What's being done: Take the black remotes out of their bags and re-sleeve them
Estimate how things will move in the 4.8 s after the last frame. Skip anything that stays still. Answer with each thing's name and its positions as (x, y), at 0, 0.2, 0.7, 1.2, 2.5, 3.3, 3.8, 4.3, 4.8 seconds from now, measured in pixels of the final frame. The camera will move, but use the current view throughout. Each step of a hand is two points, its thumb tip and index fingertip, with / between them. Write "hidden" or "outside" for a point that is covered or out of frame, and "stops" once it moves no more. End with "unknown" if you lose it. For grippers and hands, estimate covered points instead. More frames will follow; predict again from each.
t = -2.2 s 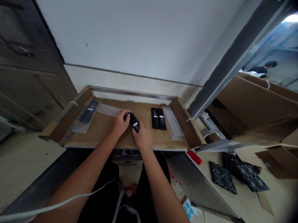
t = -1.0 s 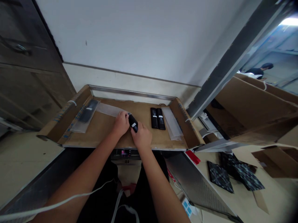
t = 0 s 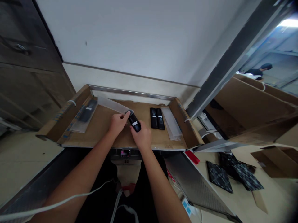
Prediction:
clear plastic sleeve: (114, 106) (113, 101) (117, 101) (120, 100) (128, 99) (119, 103) (121, 104) (125, 107) (126, 108)
left hand: (129, 113)/(126, 122) (130, 111)/(130, 113) (132, 112)/(132, 113) (131, 115)/(132, 113) (131, 117)/(131, 119) (128, 117)/(132, 112) (132, 116)/(132, 113) (131, 117)/(126, 113) (131, 122)/(133, 120)
right hand: (133, 126)/(137, 122) (132, 126)/(136, 121) (132, 126)/(136, 122) (132, 125)/(135, 123) (133, 124)/(137, 123) (138, 129)/(135, 116) (135, 127)/(137, 119) (136, 126)/(140, 122) (137, 128)/(140, 123)

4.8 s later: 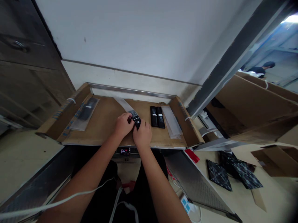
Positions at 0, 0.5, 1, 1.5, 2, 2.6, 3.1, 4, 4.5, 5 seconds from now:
black remote control: (136, 120) (135, 120) (135, 120) (136, 122) (136, 122) (135, 122) (137, 122) (135, 122) (135, 119) (135, 113)
clear plastic sleeve: (126, 107) (125, 107) (126, 107) (130, 106) (129, 106) (129, 107) (134, 107) (133, 107) (134, 110) (136, 111)
left hand: (131, 121)/(133, 118) (131, 120)/(132, 120) (130, 121)/(131, 119) (130, 121)/(131, 119) (129, 121)/(132, 120) (131, 121)/(132, 121) (131, 122)/(132, 122) (137, 135)/(135, 123) (135, 132)/(133, 126) (133, 124)/(133, 125)
right hand: (137, 126)/(140, 121) (136, 126)/(138, 120) (135, 127)/(137, 120) (141, 117)/(138, 114) (140, 117)/(137, 117) (138, 121)/(137, 117) (138, 119)/(139, 120) (138, 117)/(139, 120) (139, 118)/(139, 122) (137, 120)/(138, 124)

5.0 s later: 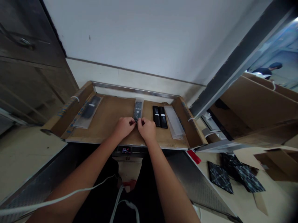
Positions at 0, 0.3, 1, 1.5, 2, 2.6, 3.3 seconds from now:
black remote control: (138, 112) (138, 111) (137, 109) (136, 109) (137, 111) (130, 111) (103, 107)
clear plastic sleeve: (138, 110) (139, 110) (137, 110) (136, 111) (138, 112) (130, 113) (103, 108)
left hand: (135, 123)/(135, 125) (134, 122)/(134, 120) (135, 123)/(136, 124) (133, 118)/(133, 118) (134, 111)/(134, 115) (129, 105)/(133, 108) (113, 108)/(108, 104)
right hand: (140, 119)/(140, 124) (138, 124)/(140, 120) (138, 119)/(140, 120) (139, 120)/(139, 121) (142, 119)/(142, 123) (133, 127)/(135, 129) (140, 121)/(143, 126)

